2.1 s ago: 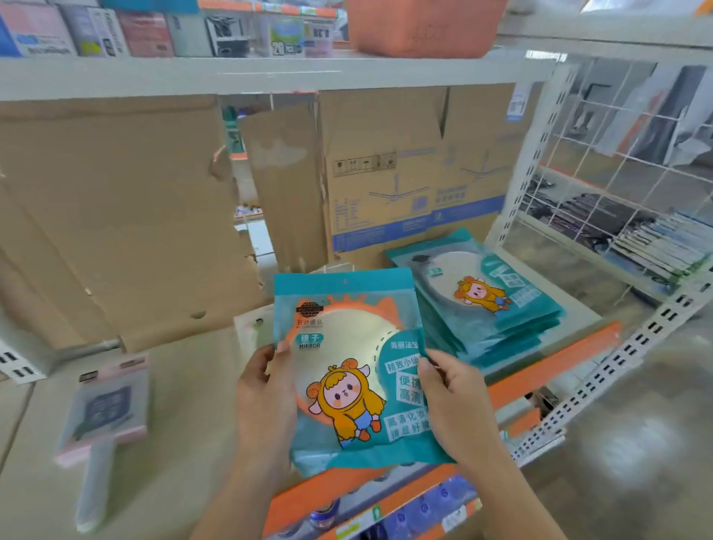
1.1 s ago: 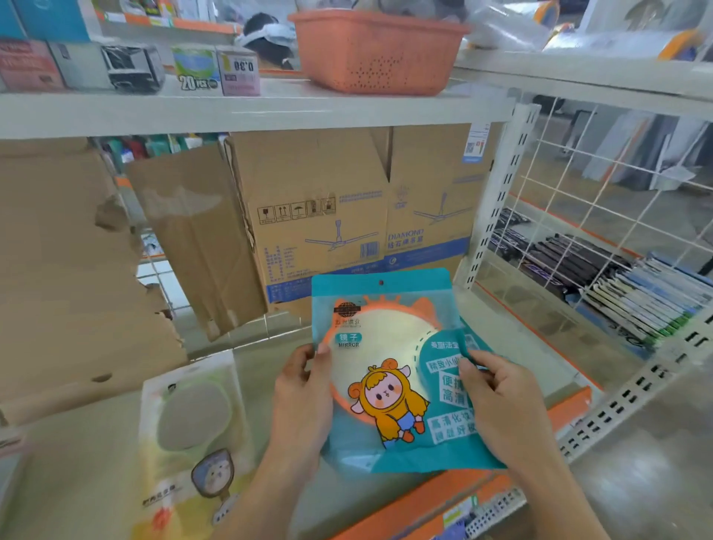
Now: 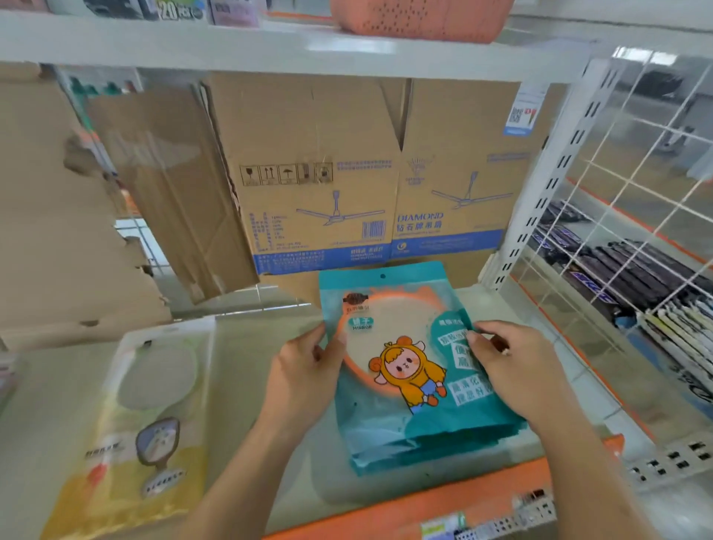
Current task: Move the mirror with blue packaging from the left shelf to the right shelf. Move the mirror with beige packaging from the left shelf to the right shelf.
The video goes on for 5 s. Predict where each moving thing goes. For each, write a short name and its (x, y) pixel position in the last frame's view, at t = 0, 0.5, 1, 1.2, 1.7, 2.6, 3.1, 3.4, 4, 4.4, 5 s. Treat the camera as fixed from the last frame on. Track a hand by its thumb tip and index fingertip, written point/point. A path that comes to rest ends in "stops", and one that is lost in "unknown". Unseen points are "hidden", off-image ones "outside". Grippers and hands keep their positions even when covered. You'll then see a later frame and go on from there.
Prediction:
teal-packaged mirror with orange rim: (403, 356) (416, 358) (421, 361) (422, 357) (420, 369) (344, 383) (344, 383) hidden hidden hidden hidden
left hand: (345, 326)/(343, 354) (348, 329)/(359, 327) (357, 334)/(366, 334) (361, 331)/(367, 336) (361, 356)/(345, 344) outside outside outside outside outside outside
right hand: (470, 329)/(464, 324) (477, 331)/(461, 331) (470, 332)/(451, 346) (471, 329)/(451, 345) (453, 329)/(446, 297) (88, 466)/(97, 419) outside outside outside outside outside

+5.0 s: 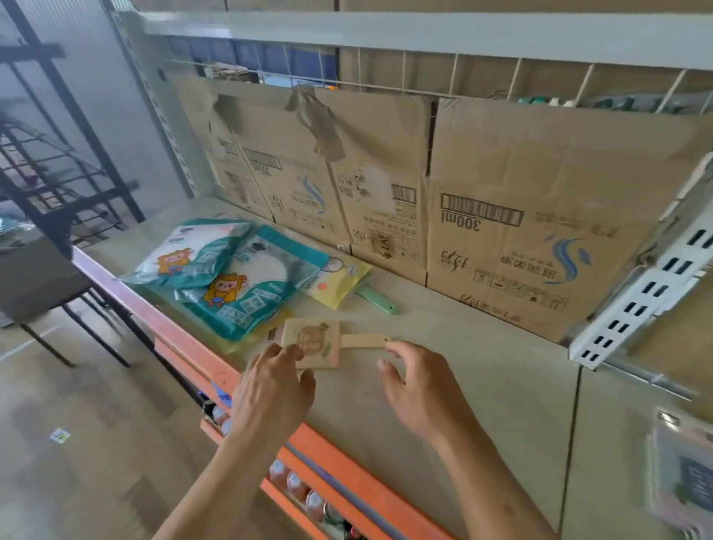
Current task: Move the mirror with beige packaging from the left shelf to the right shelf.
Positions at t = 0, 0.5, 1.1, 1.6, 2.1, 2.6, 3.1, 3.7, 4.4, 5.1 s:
beige hand mirror: (319, 342) (313, 342) (324, 345) (336, 337) (330, 347) (333, 346) (407, 366) (522, 399) (711, 469) (694, 482)
left hand: (309, 361)/(302, 341) (302, 356)/(296, 328) (300, 349)/(302, 321) (290, 328)/(301, 321) (292, 333)/(306, 344) (299, 332)/(316, 339) (365, 351)/(384, 366) (482, 383)/(507, 394) (694, 495)/outside (709, 519)/(672, 492)
right hand: (382, 353)/(383, 334) (322, 325)/(329, 309) (339, 322)/(340, 325) (351, 332)/(341, 333) (348, 348)/(330, 347) (351, 350)/(333, 340) (433, 376)/(419, 355) (571, 420)/(563, 404) outside outside

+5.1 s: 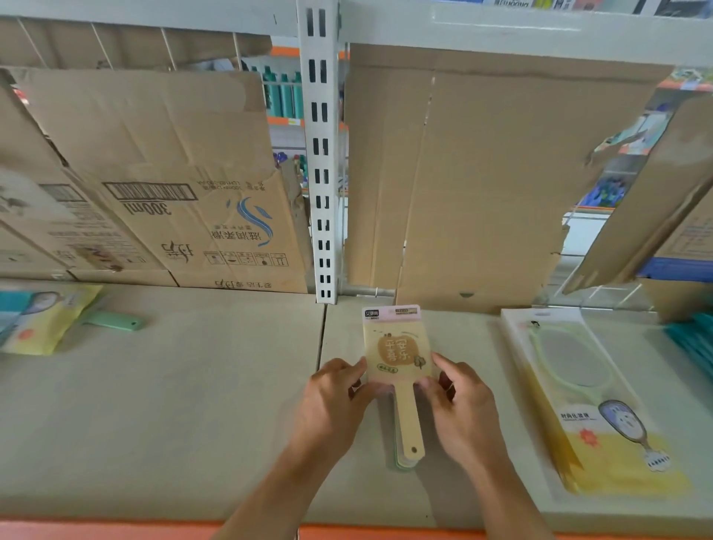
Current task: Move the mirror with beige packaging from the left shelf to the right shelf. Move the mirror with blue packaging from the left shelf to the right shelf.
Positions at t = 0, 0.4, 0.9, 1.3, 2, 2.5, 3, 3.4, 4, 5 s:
left hand: (391, 380)/(376, 373) (389, 381)/(377, 357) (385, 385)/(384, 373) (383, 381)/(390, 372) (382, 383)/(390, 376) (274, 387)/(279, 353) (99, 418)/(113, 399) outside outside outside
right hand: (420, 374)/(426, 342) (422, 382)/(418, 355) (419, 388)/(419, 371) (422, 393)/(409, 381) (424, 393)/(419, 386) (357, 386)/(350, 352) (166, 396)/(190, 359) (38, 396)/(74, 365) outside outside

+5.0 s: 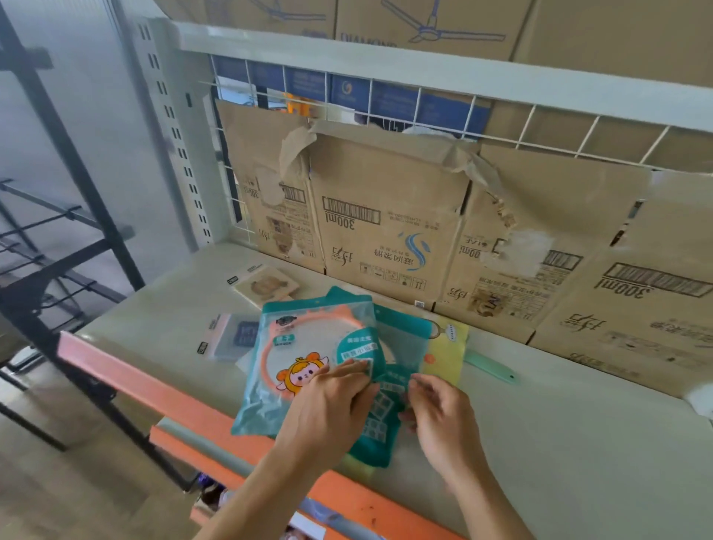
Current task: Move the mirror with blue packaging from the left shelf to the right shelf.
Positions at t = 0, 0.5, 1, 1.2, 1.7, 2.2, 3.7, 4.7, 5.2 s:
teal-packaged mirror with orange rim: (310, 359) (380, 401) (444, 424) (502, 438) (700, 524) outside outside hidden hidden
left hand: (376, 381)/(366, 401) (425, 430)/(416, 436) (372, 378)/(374, 412) (422, 386)/(418, 423) (586, 443)/(578, 480) (710, 501)/outside outside outside outside
right hand: (412, 381)/(401, 385) (435, 414)/(423, 412) (505, 432)/(489, 427) (577, 447)/(555, 452) outside outside outside unknown

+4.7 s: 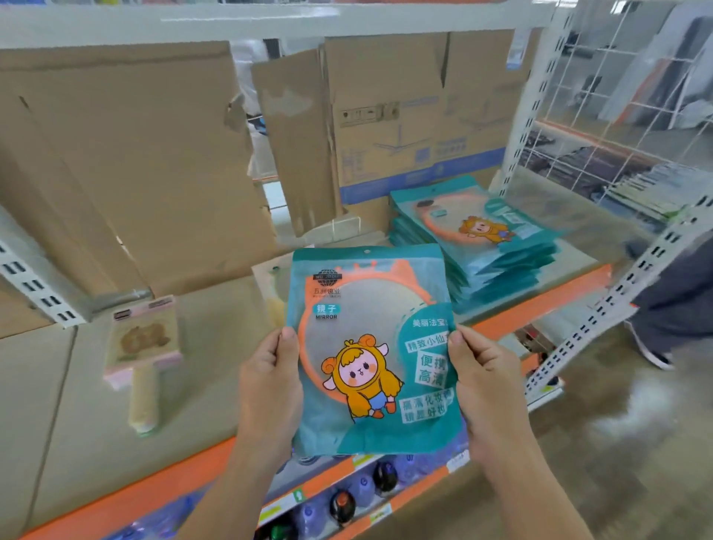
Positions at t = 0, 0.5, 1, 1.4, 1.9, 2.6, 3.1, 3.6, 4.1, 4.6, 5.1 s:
teal-packaged mirror with orange rim: (372, 351) (429, 298) (435, 249) (442, 234) (434, 235) (438, 248) (440, 250) (439, 249) (439, 238) (460, 229) (460, 229)
left hand: (290, 323)/(313, 351) (370, 257)/(396, 274) (394, 209)/(413, 217) (429, 196)/(454, 194) (436, 200)/(445, 203) (457, 211)/(444, 223) (461, 214)/(444, 212) (453, 224)/(447, 223) (450, 238)/(456, 249) (392, 276)/(360, 267) (214, 386)/(204, 386)
right hand: (450, 333)/(423, 339) (514, 260)/(495, 258) (516, 190)/(503, 204) (526, 176)/(514, 188) (511, 194)/(504, 184) (518, 211)/(509, 198) (524, 210)/(510, 210) (530, 204)/(516, 195) (534, 195)/(518, 178) (448, 246)/(433, 239) (329, 333)/(318, 315)

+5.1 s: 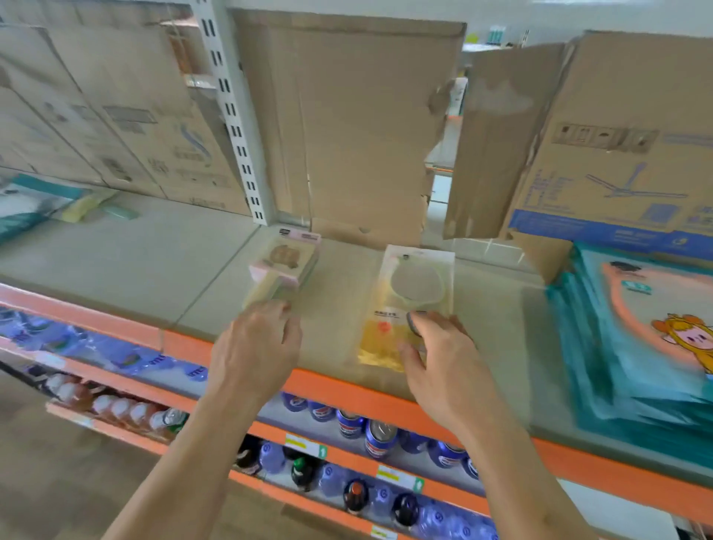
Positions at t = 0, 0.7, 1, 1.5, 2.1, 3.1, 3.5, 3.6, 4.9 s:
teal-packaged mirror with white rim: (25, 204) (25, 204) (25, 204) (25, 204) (25, 204) (25, 228) (31, 231) (30, 233) (15, 218)
left hand: (291, 315)/(289, 312) (241, 327)/(227, 299) (233, 328)/(233, 301) (154, 286)/(161, 295) (74, 265)/(78, 277) outside outside outside outside
right hand: (400, 337)/(403, 316) (275, 334)/(285, 329) (278, 333)/(281, 342) (210, 253)/(212, 255) (144, 264)/(163, 263) (25, 221)/(43, 218) (7, 225)/(28, 224) (8, 227)/(28, 225) (18, 220)/(3, 219)

